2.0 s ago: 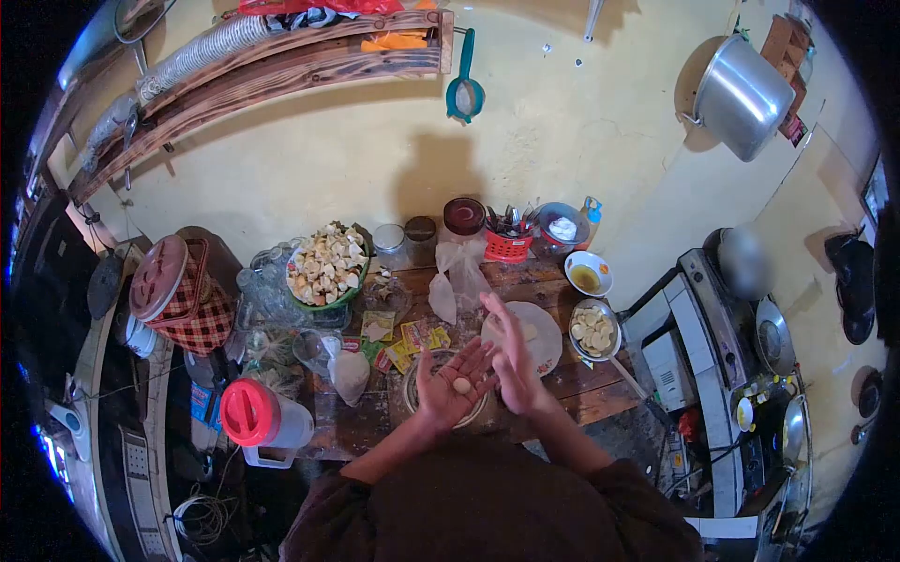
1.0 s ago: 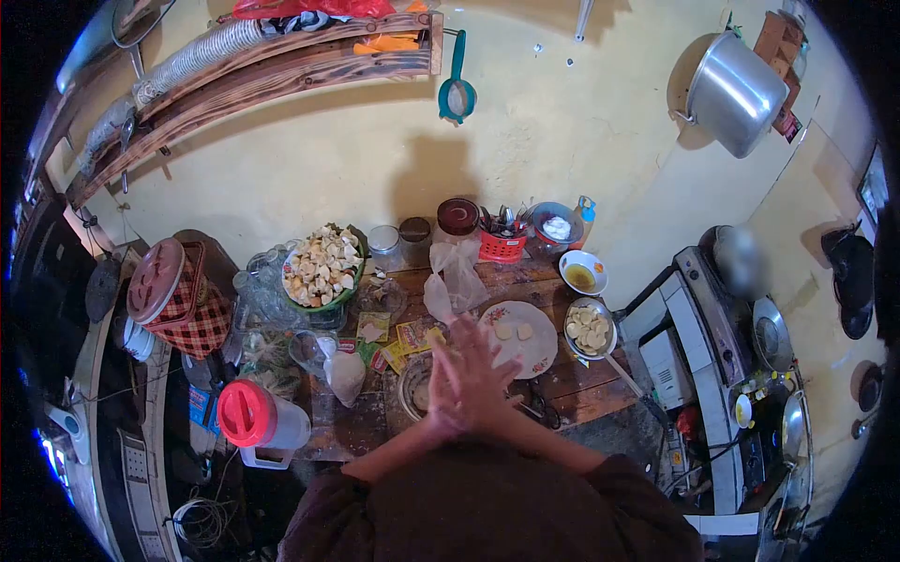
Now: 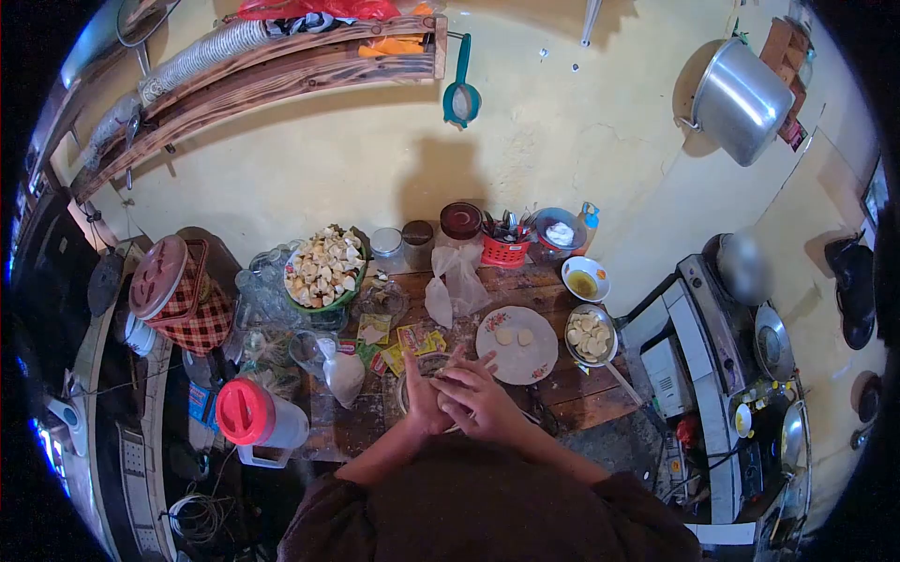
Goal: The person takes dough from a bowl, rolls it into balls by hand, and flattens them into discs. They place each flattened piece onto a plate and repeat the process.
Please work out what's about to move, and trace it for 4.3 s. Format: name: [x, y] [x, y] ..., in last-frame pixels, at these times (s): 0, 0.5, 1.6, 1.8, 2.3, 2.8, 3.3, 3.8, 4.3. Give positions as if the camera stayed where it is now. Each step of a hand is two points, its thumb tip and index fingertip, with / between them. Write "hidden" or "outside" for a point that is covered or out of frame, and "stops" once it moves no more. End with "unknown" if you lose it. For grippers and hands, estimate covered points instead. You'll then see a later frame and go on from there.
small pale dough piece: hidden [449, 404] [482, 376] [482, 374] [482, 378] [482, 377] [479, 375] [474, 368] [477, 378]
left hand: [404, 353]/[471, 345] [392, 360]/[456, 345] [474, 373]/[473, 365] [475, 377]/[474, 368] [478, 380]/[479, 375] [478, 385]/[478, 377] [472, 380]/[474, 370] [466, 372]/[471, 365] [471, 372]/[474, 371]
right hand: [449, 406]/[438, 381] [457, 415]/[445, 385] [486, 379]/[485, 366] [486, 382]/[486, 365] [486, 381]/[485, 370] [488, 379]/[485, 372] [489, 383]/[487, 368] [492, 382]/[495, 369] [492, 374]/[486, 369]

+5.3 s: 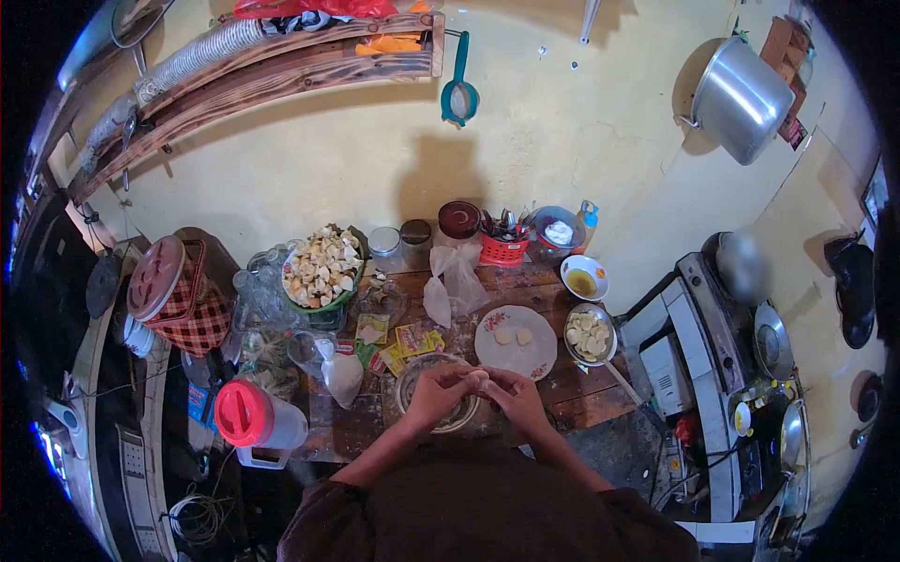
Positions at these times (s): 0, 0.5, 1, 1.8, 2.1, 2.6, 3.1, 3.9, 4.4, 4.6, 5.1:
small pale dough piece: [480, 378] [481, 382] [479, 372] [481, 388] [501, 377] [503, 352] stops
small pale dough piece: hidden hidden hidden hidden hidden hidden hidden hidden [474, 386] [477, 368] [449, 381]
left hand: [475, 378]/[478, 368] [474, 380]/[472, 376] [470, 371]/[475, 367] [480, 385]/[477, 373] [470, 381]/[463, 366] [455, 379]/[447, 366] [440, 373]/[433, 357] [445, 399]/[441, 379] [446, 397]/[445, 385] [451, 393]/[448, 381] [436, 349]/[464, 349]
right hand: [487, 382]/[480, 373] [489, 383]/[485, 380] [492, 380]/[490, 374] [484, 393]/[480, 385] [504, 376]/[503, 375] [501, 354]/[504, 348] [476, 359]/[477, 345] [449, 392]/[453, 389] [471, 391]/[471, 381] [485, 370]/[479, 366] [453, 394]/[458, 372]

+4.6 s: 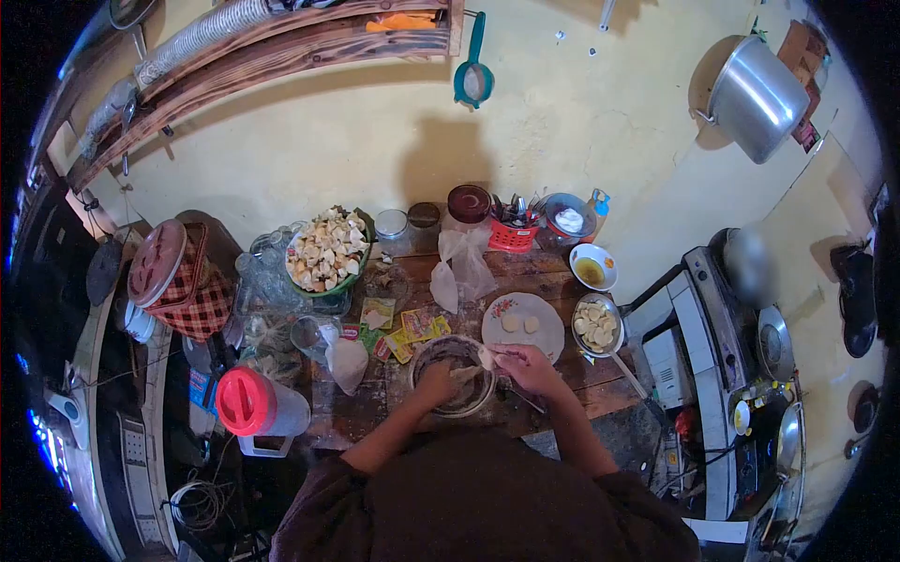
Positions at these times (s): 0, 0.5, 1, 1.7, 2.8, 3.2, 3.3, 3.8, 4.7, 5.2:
small pale dough piece: [487, 358] [457, 371] hidden hidden hidden [484, 405] [476, 400] [456, 394] [507, 357] [502, 355]
left hand: [458, 381]/[454, 369] [445, 337]/[473, 337] [416, 345]/[474, 329] [437, 313]/[494, 301] [439, 342]/[495, 313] [435, 343]/[491, 315] [424, 332]/[499, 309] [377, 334]/[455, 296] [496, 359]/[497, 344] [497, 357]/[496, 347]
right hand: [495, 360]/[488, 356] [462, 385]/[468, 362] [435, 399]/[448, 342] [444, 395]/[472, 319] [452, 471]/[474, 357] [495, 389]/[485, 313] [504, 378]/[495, 308] [468, 401]/[459, 375] [512, 360]/[506, 344] [508, 363]/[512, 330]

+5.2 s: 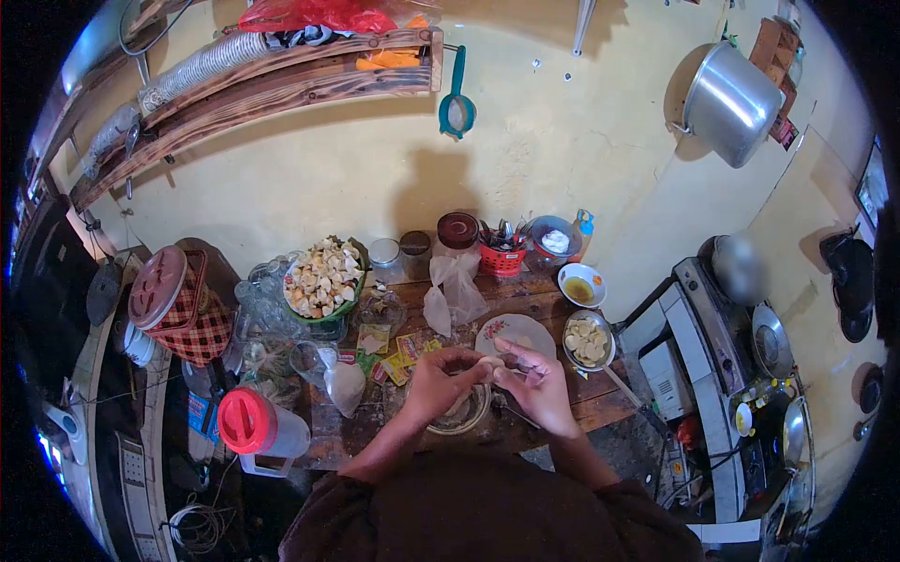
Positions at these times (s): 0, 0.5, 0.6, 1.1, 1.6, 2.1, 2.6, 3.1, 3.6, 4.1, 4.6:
small pale dough piece: [491, 367] [492, 368] [492, 370] [490, 375] [488, 370] [470, 355] [472, 349] [470, 357] [468, 354] [480, 361] [489, 370]
left hand: [486, 369]/[485, 360] [485, 368]/[484, 363] [485, 368]/[484, 362] [484, 368]/[484, 366] [480, 374]/[482, 366] [473, 354]/[477, 346] [471, 353]/[477, 347] [460, 344]/[471, 348] [467, 351]/[469, 349] [473, 357]/[478, 352] [482, 373]/[473, 338]
right hand: [497, 373]/[499, 342] [498, 368]/[497, 345] [499, 367]/[496, 348] [496, 376]/[493, 349] [496, 370]/[493, 347] [498, 360]/[501, 338] [505, 363]/[509, 346] [497, 365]/[497, 350] [495, 367]/[492, 355] [489, 370]/[483, 352] [492, 370]/[488, 361]

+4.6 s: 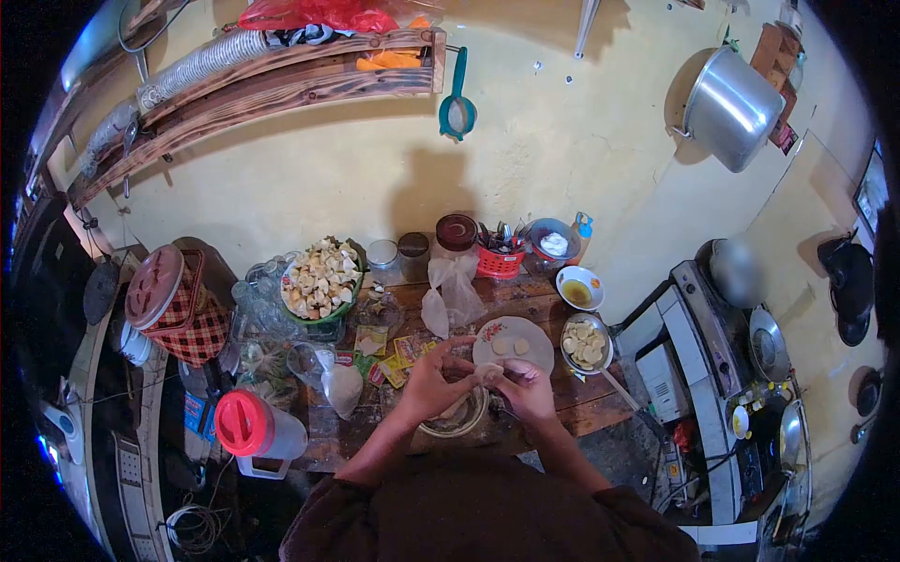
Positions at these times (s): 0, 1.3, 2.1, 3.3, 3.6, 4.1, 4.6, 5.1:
small pale dough piece: [488, 374] [527, 374] [524, 367] stops
small pale dough piece: hidden hidden hidden hidden [453, 412] [482, 389] stops
left hand: [481, 377]/[473, 342] [471, 374]/[464, 354] [443, 395]/[442, 379] [447, 412]/[449, 403] [453, 418]/[454, 411] [461, 403]/[459, 379] [461, 387]/[466, 377] [463, 385]/[468, 382]
right hand: [491, 374]/[487, 365] [534, 373]/[535, 367] [523, 373]/[521, 362] [450, 416]/[451, 415] [460, 426]/[462, 423] [490, 398]/[483, 376] [484, 405]/[485, 381] [482, 399]/[487, 388]

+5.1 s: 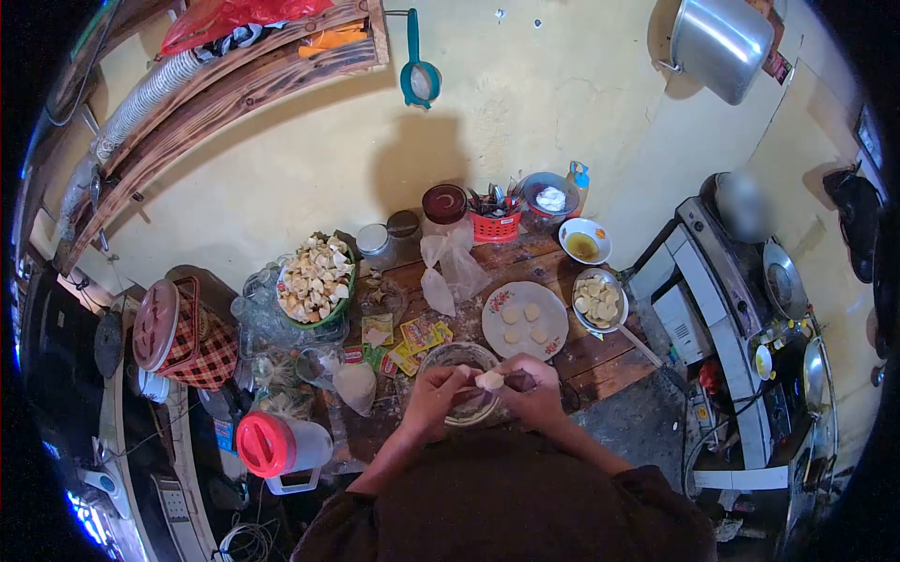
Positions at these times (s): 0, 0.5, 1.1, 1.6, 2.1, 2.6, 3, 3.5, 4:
small pale dough piece: [489, 381] [479, 379] [486, 374] [494, 375] [444, 387] [475, 406] [479, 406] hidden hidden
left hand: [471, 376]/[476, 370] [470, 382]/[468, 370] [477, 380]/[475, 364] [465, 378]/[467, 353] [430, 356]/[448, 340] [420, 354]/[478, 327] [438, 353]/[493, 323] [411, 339]/[488, 320] [404, 345]/[480, 323]
right hand: [493, 389]/[496, 377] [491, 388]/[492, 369] [495, 386]/[494, 369] [496, 381]/[490, 367] [462, 403]/[458, 346] [458, 454]/[459, 345] [470, 447]/[481, 331] [464, 471]/[455, 365] [447, 472]/[426, 382]

